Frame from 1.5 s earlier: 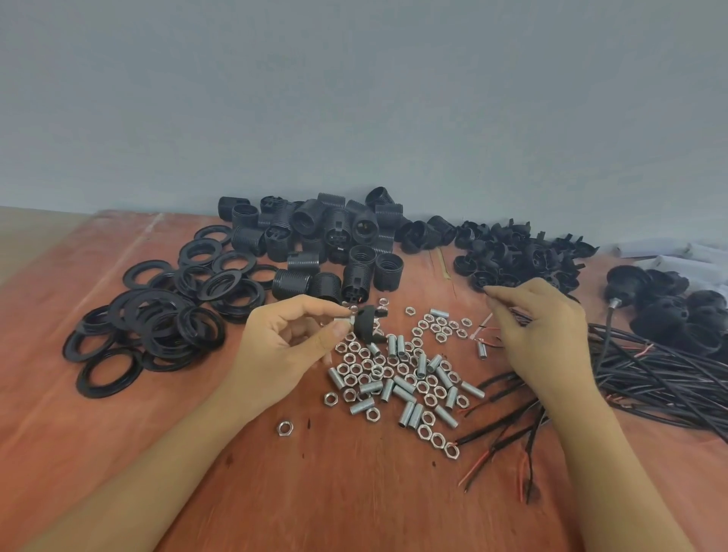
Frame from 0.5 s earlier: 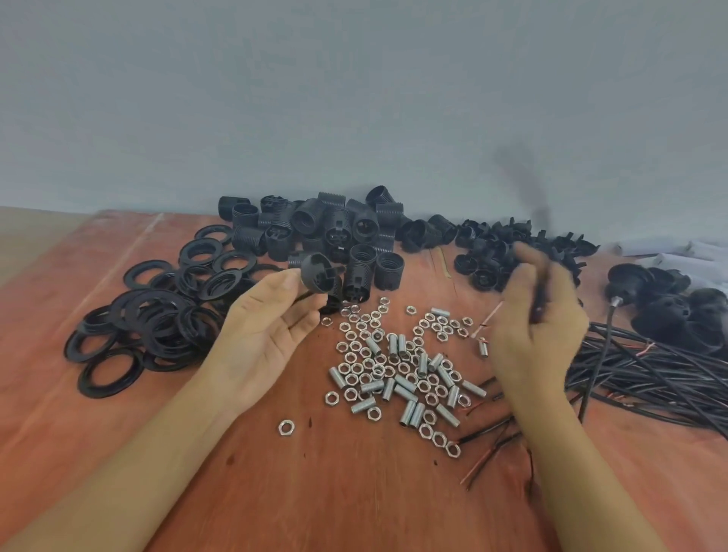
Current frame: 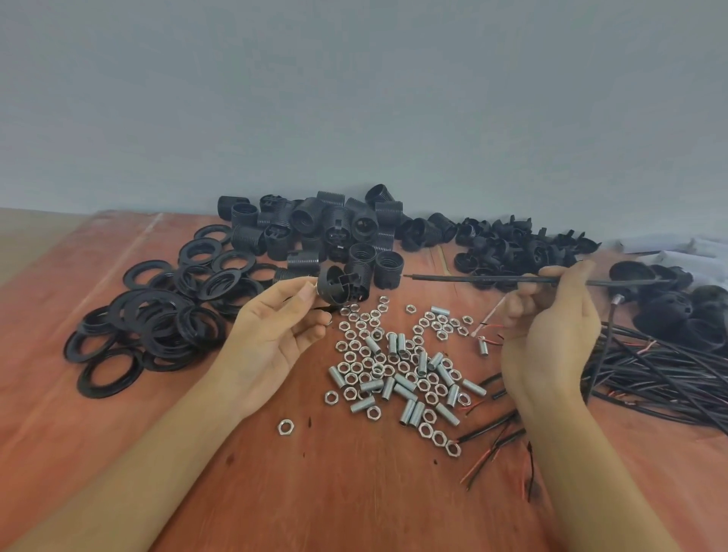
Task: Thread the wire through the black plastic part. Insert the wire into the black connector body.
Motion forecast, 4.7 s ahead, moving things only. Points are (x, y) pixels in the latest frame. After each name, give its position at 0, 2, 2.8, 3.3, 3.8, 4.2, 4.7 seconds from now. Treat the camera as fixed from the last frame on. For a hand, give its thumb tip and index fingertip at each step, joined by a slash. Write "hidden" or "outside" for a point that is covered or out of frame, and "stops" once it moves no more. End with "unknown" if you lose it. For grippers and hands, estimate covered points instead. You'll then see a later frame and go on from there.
black socket cap with metal stem: (333, 285) (384, 359) (371, 362) (347, 374) (332, 358) (321, 346) (307, 331)
black two-core cable: (529, 280) (314, 467) (301, 465) (261, 466) (242, 468) (236, 473) (229, 479)
left hand: (311, 294)/(327, 281) (376, 381)/(393, 352) (378, 348)/(372, 360) (370, 340)/(368, 347) (352, 322)/(348, 334) (345, 313)/(344, 323) (344, 322)/(345, 328)
right hand: (584, 258)/(538, 274) (391, 308)/(393, 339) (377, 318)/(376, 341) (378, 321)/(377, 325) (376, 318)/(375, 327) (406, 302)/(401, 314) (394, 290)/(412, 245)

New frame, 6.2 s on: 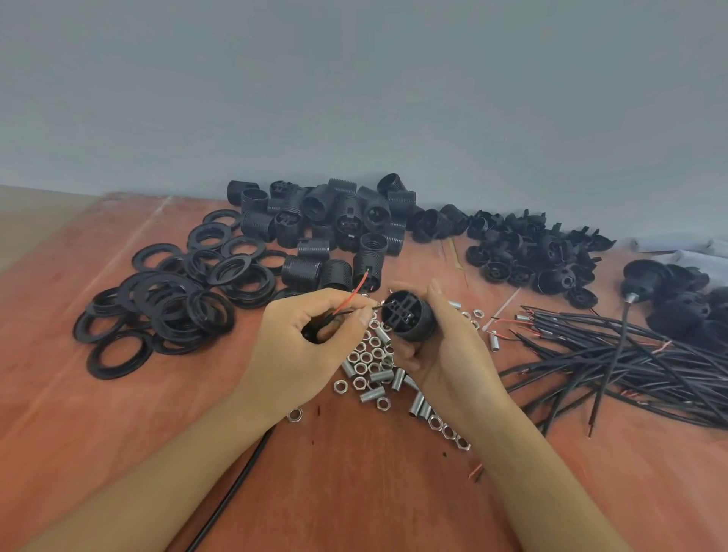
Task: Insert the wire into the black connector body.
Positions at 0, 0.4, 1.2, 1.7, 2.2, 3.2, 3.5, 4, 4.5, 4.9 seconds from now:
black socket cap with metal stem: (315, 330) (322, 330) (326, 333) (328, 335) (322, 337) (327, 347) (330, 349) (330, 350) (332, 351) (336, 350)
black two-core cable: (242, 475) (239, 478) (232, 485) (227, 483) (228, 486) (224, 493) (222, 495) (220, 498) (215, 500) (213, 502)
black threaded socket body: (408, 315) (408, 317) (403, 321) (396, 325) (394, 320) (414, 322) (410, 323) (409, 321) (405, 326) (402, 328)
left hand: (365, 310)/(380, 306) (356, 299)/(370, 291) (364, 308)/(361, 312) (361, 315)/(367, 320) (361, 309)/(365, 313) (371, 315)/(370, 327) (378, 325)/(369, 329) (374, 321)/(369, 336) (372, 329)/(369, 342) (374, 329)/(370, 336)

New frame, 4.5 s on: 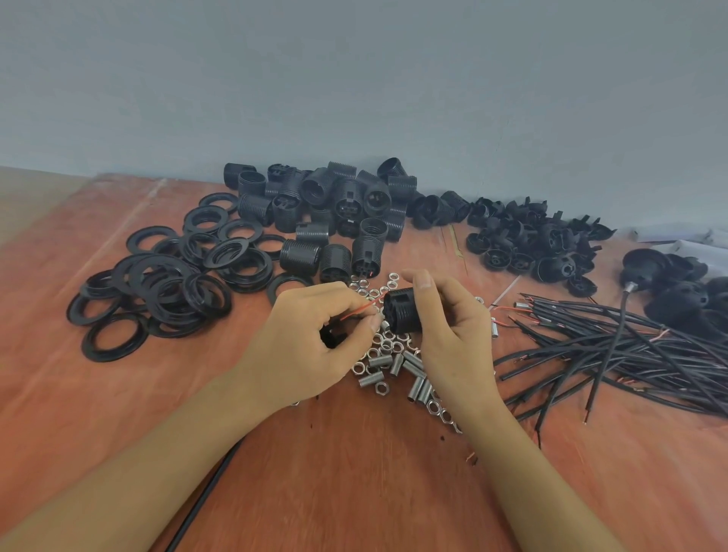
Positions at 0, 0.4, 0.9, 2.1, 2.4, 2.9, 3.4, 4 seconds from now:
black socket cap with metal stem: (332, 335) (336, 334) (340, 336) (334, 331) (327, 319) (333, 323) stops
black two-core cable: (214, 480) (212, 482) (212, 492) (242, 472) (242, 459) (234, 466) (213, 485) (207, 491)
black threaded socket body: (405, 311) (403, 312) (402, 314) (404, 312) (417, 302) (412, 303) (407, 307) (404, 309)
left hand: (372, 312)/(369, 326) (374, 313)/(371, 320) (378, 314)/(378, 319) (385, 314)/(386, 325) (374, 294)/(375, 302) (367, 298)/(387, 280) (373, 298)/(378, 290) (367, 302)/(370, 302)
right hand: (418, 271)/(395, 277) (414, 278)/(393, 284) (415, 277)/(399, 298) (420, 279)/(399, 295) (435, 279)/(415, 280) (434, 284)/(410, 276) (430, 286)/(404, 279) (426, 288)/(402, 281)

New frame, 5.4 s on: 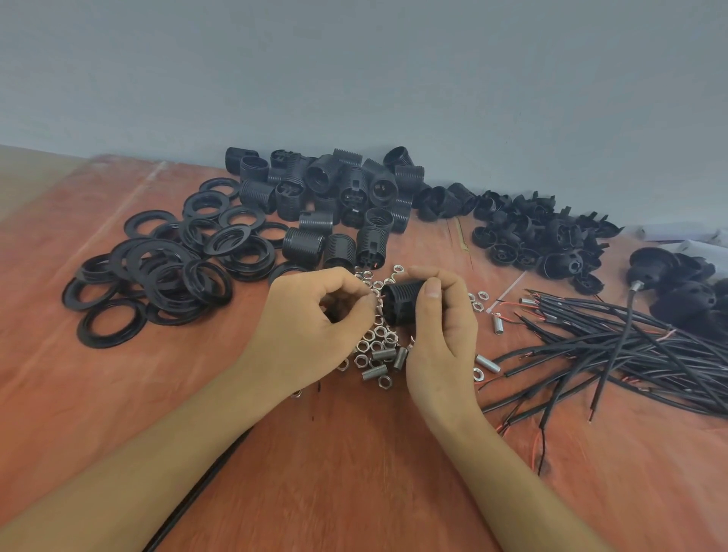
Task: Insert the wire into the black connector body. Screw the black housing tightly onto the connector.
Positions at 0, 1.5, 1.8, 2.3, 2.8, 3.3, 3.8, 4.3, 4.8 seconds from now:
black socket cap with metal stem: (336, 307) (342, 316) (341, 314) (341, 315) (344, 313) (343, 312) (383, 308) stops
black two-core cable: (210, 473) (208, 480) (209, 477) (210, 476) (203, 487) (199, 490) (243, 455) (240, 462) (244, 461)
black threaded socket body: (405, 303) (411, 305) (408, 305) (406, 305) (407, 306) (404, 306) (435, 287) (417, 290) (415, 292)
left hand: (369, 297)/(376, 298) (375, 299)/(384, 291) (368, 299)/(382, 294) (368, 300)/(379, 297) (378, 299)/(380, 299) (377, 300)/(381, 299) (401, 324)/(411, 280) (411, 324)/(416, 266) (405, 321)/(414, 279)
right hand: (427, 281)/(402, 272) (437, 282)/(411, 282) (434, 282)/(406, 282) (428, 277)/(405, 282) (422, 279)/(401, 275) (421, 279)/(397, 271) (454, 262)/(435, 250) (427, 268)/(418, 244) (425, 267)/(420, 241)

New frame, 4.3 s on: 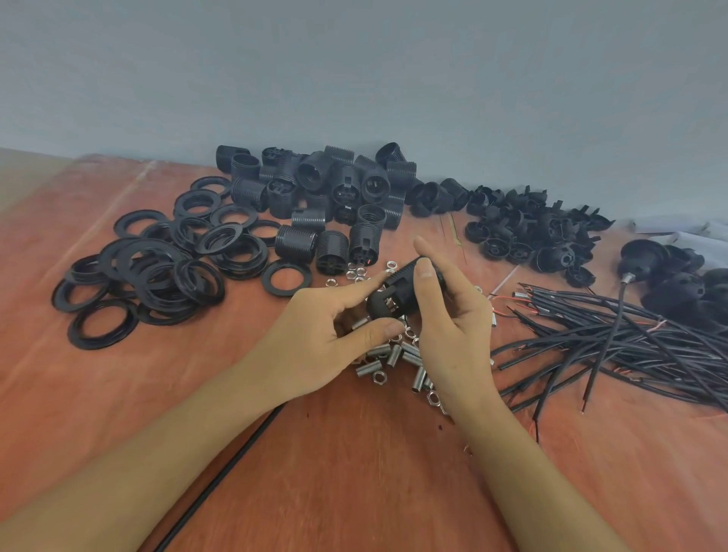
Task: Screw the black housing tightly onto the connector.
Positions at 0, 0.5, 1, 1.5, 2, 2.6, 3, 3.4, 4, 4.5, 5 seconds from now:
black socket cap with metal stem: (381, 305) (379, 304) (379, 308) (379, 307) (379, 311) (378, 310) (376, 295) (313, 257) (250, 233) (331, 270) (356, 314)
black two-core cable: (233, 460) (238, 459) (244, 458) (239, 458) (235, 453) (240, 454) (245, 449) (262, 409) (229, 423) (234, 430) (242, 422)
black threaded socket body: (409, 286) (407, 288) (426, 281) (406, 290) (402, 296) (400, 308) (402, 290) (325, 228) (252, 197) (349, 245) (384, 303)
black plastic shade ring: (286, 278) (286, 278) (286, 278) (286, 278) (286, 278) (286, 278) (286, 278) (309, 269) (349, 254) (387, 240) (408, 295)
left hand: (403, 319)/(408, 261) (398, 317)/(406, 274) (396, 319)/(411, 295) (397, 318)/(408, 270) (383, 298)/(400, 280) (392, 316)/(389, 307) (392, 291)/(387, 290) (298, 227)/(339, 245) (216, 210)/(258, 249) (321, 249)/(345, 239) (367, 287)/(364, 316)
right hand: (419, 263)/(410, 240) (417, 262)/(412, 236) (442, 252)/(429, 235) (415, 265)/(403, 239) (406, 268)/(387, 263) (408, 265)/(407, 303) (411, 256)/(388, 273) (387, 290)/(395, 279) (282, 290)/(279, 286) (386, 247)/(384, 266) (402, 332)/(406, 264)

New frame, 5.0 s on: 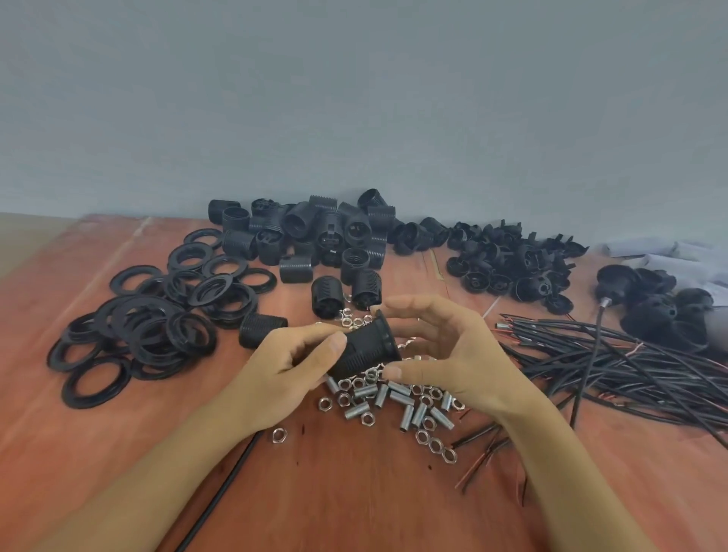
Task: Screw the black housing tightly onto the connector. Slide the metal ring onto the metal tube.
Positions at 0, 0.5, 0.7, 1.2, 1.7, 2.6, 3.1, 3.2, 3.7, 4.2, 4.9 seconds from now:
black socket cap with metal stem: (339, 360) (343, 356) (342, 349) (330, 326) (322, 319) (629, 226) (614, 244) (611, 248) (592, 270) stops
black two-core cable: (231, 476) (225, 475) (221, 475) (222, 470) (219, 469) (620, 315) (617, 326) (616, 329) (610, 346) stops
black threaded socket body: (364, 347) (369, 351) (372, 349) (355, 318) (346, 311) (642, 205) (620, 227) (615, 231) (588, 258) stops
black plastic shade ring: (386, 339) (396, 348) (398, 347) (378, 315) (366, 306) (648, 189) (624, 214) (619, 219) (590, 249) stops
black threaded socket body: (262, 331) (262, 331) (262, 331) (262, 331) (262, 331) (269, 330) (272, 330) (281, 320) (295, 311) stops
short threaded metal tube: (387, 346) (387, 346) (387, 346) (387, 346) (387, 346) (387, 346) (387, 346) (387, 346) (384, 348) (406, 317) (386, 330)
left hand: (348, 333)/(350, 358) (351, 349)/(368, 328) (355, 353)/(362, 317) (344, 337)/(347, 306) (333, 327)/(334, 298) (300, 311)/(309, 310) (298, 333)/(285, 301) (311, 321)/(289, 296) (308, 308)/(305, 282) (351, 422)/(356, 376) (355, 378)/(356, 367)
right hand: (384, 374)/(385, 307) (377, 334)/(379, 323) (385, 319)/(385, 344) (429, 289)/(412, 352) (394, 297)/(380, 312) (621, 194)/(629, 201) (571, 234)/(613, 204) (527, 242)/(559, 207) (375, 354)/(372, 329) (398, 324)/(407, 301) (382, 336)/(389, 319)

